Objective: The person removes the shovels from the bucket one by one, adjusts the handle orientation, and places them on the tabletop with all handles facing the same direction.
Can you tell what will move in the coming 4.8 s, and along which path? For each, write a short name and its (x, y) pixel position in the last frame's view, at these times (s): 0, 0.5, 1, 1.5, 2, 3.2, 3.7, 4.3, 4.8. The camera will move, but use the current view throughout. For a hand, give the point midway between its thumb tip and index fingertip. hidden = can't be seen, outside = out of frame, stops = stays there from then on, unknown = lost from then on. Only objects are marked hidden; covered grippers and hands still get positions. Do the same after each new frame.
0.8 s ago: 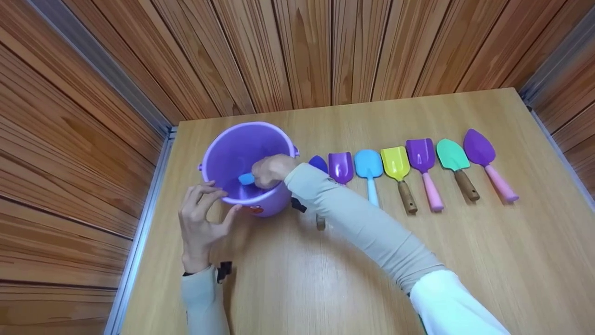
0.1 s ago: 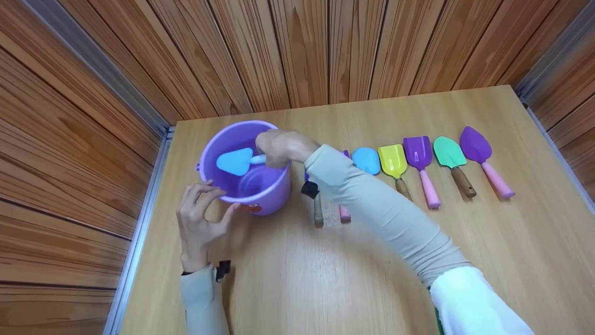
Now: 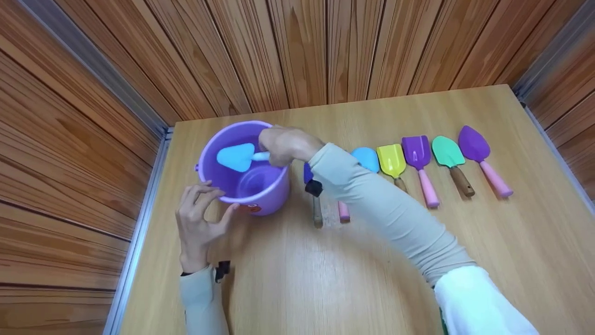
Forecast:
light blue pointed shovel: (244, 157) (273, 129) (295, 126) (313, 128) (331, 127) (411, 126) (441, 126) (477, 137) (494, 143)
right hand: (276, 162) (302, 147) (322, 149) (335, 154) (353, 153) (425, 150) (456, 151) (493, 163) (509, 169)

